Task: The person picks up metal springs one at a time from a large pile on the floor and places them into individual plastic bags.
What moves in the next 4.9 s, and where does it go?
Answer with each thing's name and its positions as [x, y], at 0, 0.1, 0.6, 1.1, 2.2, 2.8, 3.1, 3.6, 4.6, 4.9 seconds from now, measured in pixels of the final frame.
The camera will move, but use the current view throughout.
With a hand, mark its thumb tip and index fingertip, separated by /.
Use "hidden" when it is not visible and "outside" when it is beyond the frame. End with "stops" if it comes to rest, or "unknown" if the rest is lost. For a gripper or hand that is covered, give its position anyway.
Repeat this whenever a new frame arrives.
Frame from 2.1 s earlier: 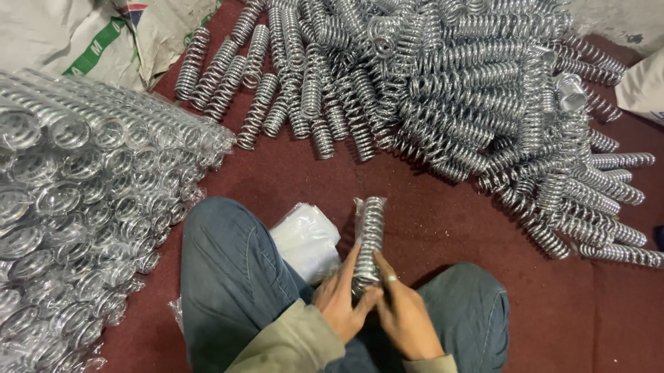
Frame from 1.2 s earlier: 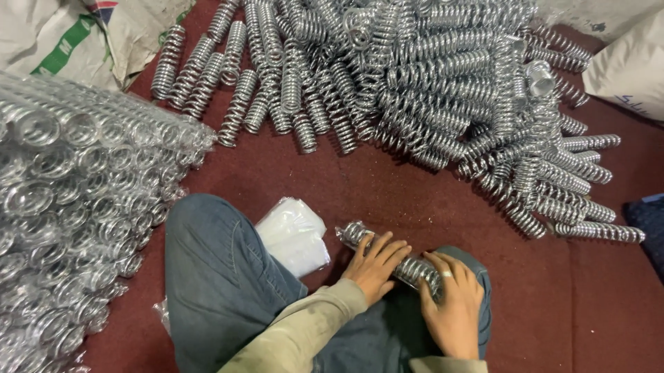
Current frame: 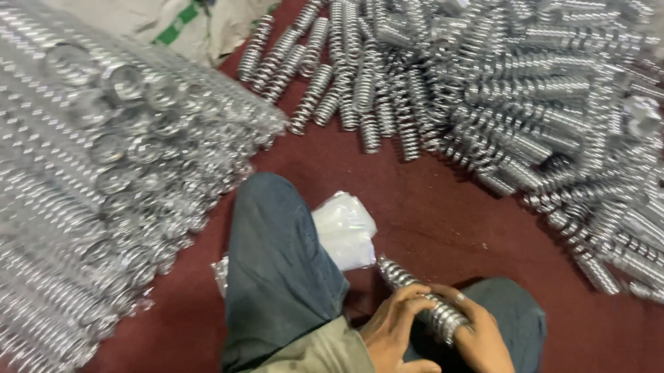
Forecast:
chrome coil spring: [423, 303] [412, 294] outside hidden hidden hidden hidden hidden hidden hidden
clear plastic bag: [420, 299] [409, 291] outside hidden hidden hidden hidden hidden hidden hidden
chrome coil spring: [406, 119] [406, 119] [406, 119] [410, 117] [435, 233] [432, 275] stops
clear plastic bag: hidden hidden hidden hidden [345, 230] [406, 233] [448, 299] [434, 351] [422, 288] [415, 279]
left hand: [436, 365]/[430, 303] [394, 344]/[378, 290] [57, 193]/outside [295, 243]/[298, 223] [343, 240]/[335, 225] [415, 228]/[391, 213] [457, 304]/[461, 273] [454, 327]/[453, 322] [400, 253]/[400, 259] [396, 252]/[391, 255]
right hand: [446, 316]/[432, 285] [429, 317]/[412, 284] [348, 308]/[361, 261] [400, 162]/[413, 139] [412, 248]/[431, 244] [457, 270]/[466, 244] [507, 288]/[499, 290] [453, 323]/[454, 330] [437, 255]/[432, 256] [422, 253]/[422, 252]

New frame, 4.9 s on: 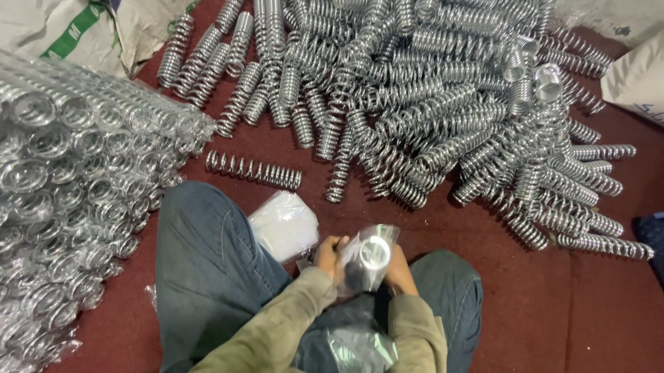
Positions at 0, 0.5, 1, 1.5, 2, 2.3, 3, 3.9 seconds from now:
chrome coil spring: [368, 255] [370, 256] [372, 248] [359, 255] [355, 255] [170, 277] hidden hidden
clear plastic bag: [367, 259] [366, 250] [374, 245] [368, 253] [368, 250] [259, 245] hidden hidden
chrome coil spring: [413, 173] [413, 173] [413, 173] [413, 173] [413, 173] [413, 173] [411, 165] [348, 242]
clear plastic bag: [360, 347] [360, 347] [360, 347] [360, 347] [360, 347] [360, 347] [360, 347] [297, 310]
left hand: [348, 236]/[346, 240] [340, 242]/[337, 243] [362, 270]/[360, 242] [381, 274]/[375, 242] [399, 302]/[394, 259] [271, 298]/[236, 248] unknown
right hand: [369, 233]/[370, 232] [370, 255]/[376, 233] [353, 278]/[367, 247] [382, 255]/[378, 242] [399, 272]/[389, 250] [298, 299]/[292, 256] [380, 169]/[403, 145] [326, 249]/[344, 230]

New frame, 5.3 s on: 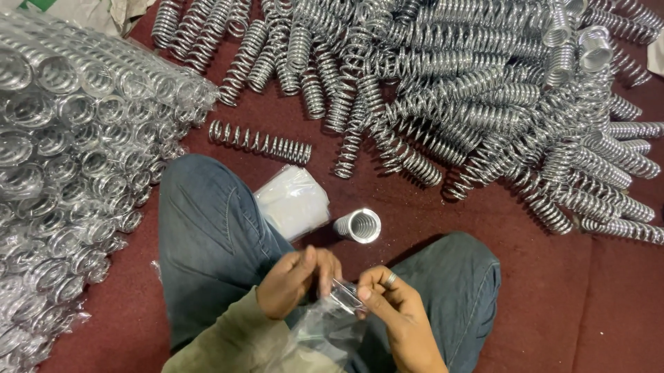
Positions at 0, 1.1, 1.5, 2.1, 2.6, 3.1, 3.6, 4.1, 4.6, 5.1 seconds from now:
chrome coil spring: [357, 225] [357, 225] [359, 226] [362, 203] [348, 274] [315, 282] outside hidden hidden hidden
clear plastic bag: [327, 326] [354, 275] [375, 220] [373, 195] [366, 275] [340, 269] outside hidden hidden hidden
chrome coil spring: [351, 145] [351, 145] [351, 145] [351, 145] [351, 145] [351, 145] [351, 145] [350, 149] [356, 181] [348, 223]
left hand: [313, 253]/[329, 288] [340, 202]/[344, 207] [333, 215]/[330, 214] [360, 248]/[349, 217] [378, 274]/[387, 267] [309, 306]/[287, 256] outside [153, 189]/[144, 170] [295, 194]/[283, 182] [298, 190]/[286, 170]
right hand: [361, 286]/[359, 293] [377, 210]/[369, 213] [365, 216]/[366, 206] [337, 269]/[370, 226] [360, 285]/[356, 281] [365, 299]/[346, 265] [316, 285]/[330, 236] [332, 174]/[342, 145] [350, 163]/[357, 164] [344, 214]/[358, 195]

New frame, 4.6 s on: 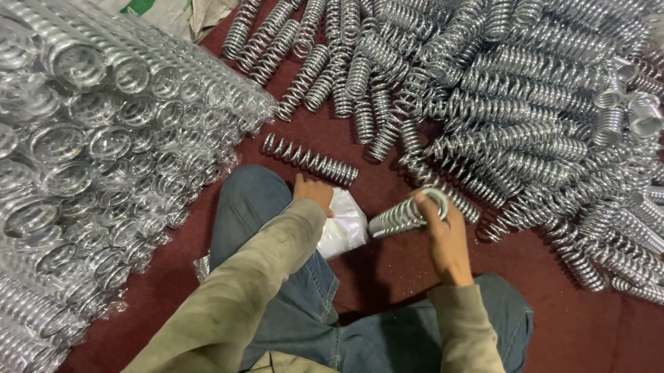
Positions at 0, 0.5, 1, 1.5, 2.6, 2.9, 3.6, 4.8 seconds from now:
chrome coil spring: [408, 213] [394, 253] stops
clear plastic bag: [337, 220] [338, 223] [389, 236] [373, 336] [396, 303] [399, 266] [395, 272] [415, 256]
left hand: [330, 212]/[320, 200] [337, 210]/[327, 189] [378, 205]/[393, 198] [380, 299]/[388, 287] [404, 239]/[401, 251] [381, 230]/[381, 243] [368, 254]/[371, 260] [359, 257]/[359, 263]
right hand: [413, 199]/[411, 197] [401, 246]/[410, 228] [413, 263]/[448, 231] [416, 311]/[398, 297] [429, 250]/[426, 255] [408, 242]/[400, 246] [400, 245]/[396, 246] [480, 275]/[509, 289]

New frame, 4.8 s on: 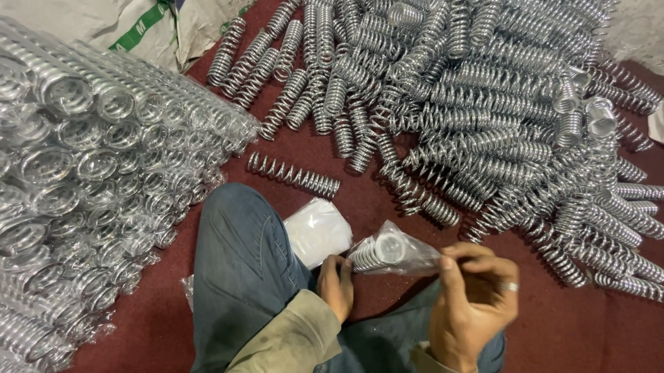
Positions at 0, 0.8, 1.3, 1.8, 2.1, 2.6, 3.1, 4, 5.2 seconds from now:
chrome coil spring: [378, 252] [380, 253] [380, 255] [378, 252] [378, 254] [379, 253] [377, 254] [376, 257] outside
clear plastic bag: [394, 254] [409, 243] [418, 247] [400, 253] [404, 247] [400, 249] [389, 249] [376, 254] outside
left hand: [346, 263]/[347, 269] [384, 269]/[378, 239] [385, 267]/[377, 239] [378, 271]/[368, 238] [341, 241]/[354, 241] [353, 249]/[354, 254] [346, 256]/[341, 259] [380, 314]/[369, 262] [79, 258]/outside
right hand: [443, 258]/[469, 268] [399, 271]/[398, 247] [395, 278]/[400, 250] [385, 277]/[380, 265] [385, 267]/[380, 263] [381, 269]/[383, 264] [375, 271]/[379, 262] [392, 288]/[390, 267] [306, 328]/[308, 281]

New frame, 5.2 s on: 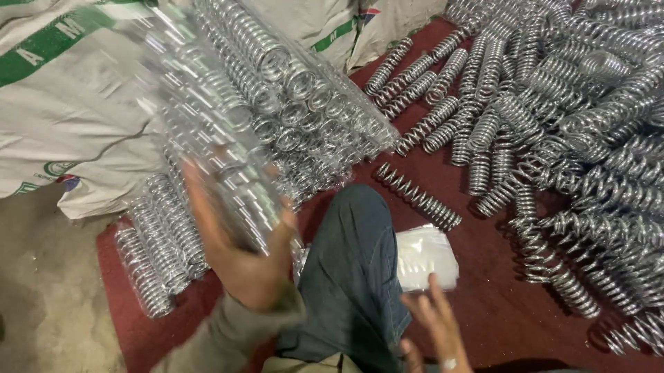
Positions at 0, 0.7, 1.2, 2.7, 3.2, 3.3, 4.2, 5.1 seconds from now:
chrome coil spring: [569, 287] [539, 260] [531, 293] [509, 294] [479, 293] [491, 293] [503, 337] [450, 355]
clear plastic bag: hidden hidden [422, 262] [484, 340] [479, 303] [491, 299] [501, 336] [449, 354]
left hand: [290, 211]/[195, 170] [369, 194]/[380, 185] [418, 254]/[410, 235] [497, 287]/[491, 300] [462, 271]/[450, 275] [459, 275]/[454, 274] [496, 356]/[511, 308] outside/[472, 346]
right hand: [404, 346]/[425, 304] [514, 266]/[558, 260] [498, 287]/[524, 282] [530, 313]/[528, 316] [486, 301]/[492, 295] [489, 305]/[496, 295] [528, 333]/[526, 321] outside/[493, 334]

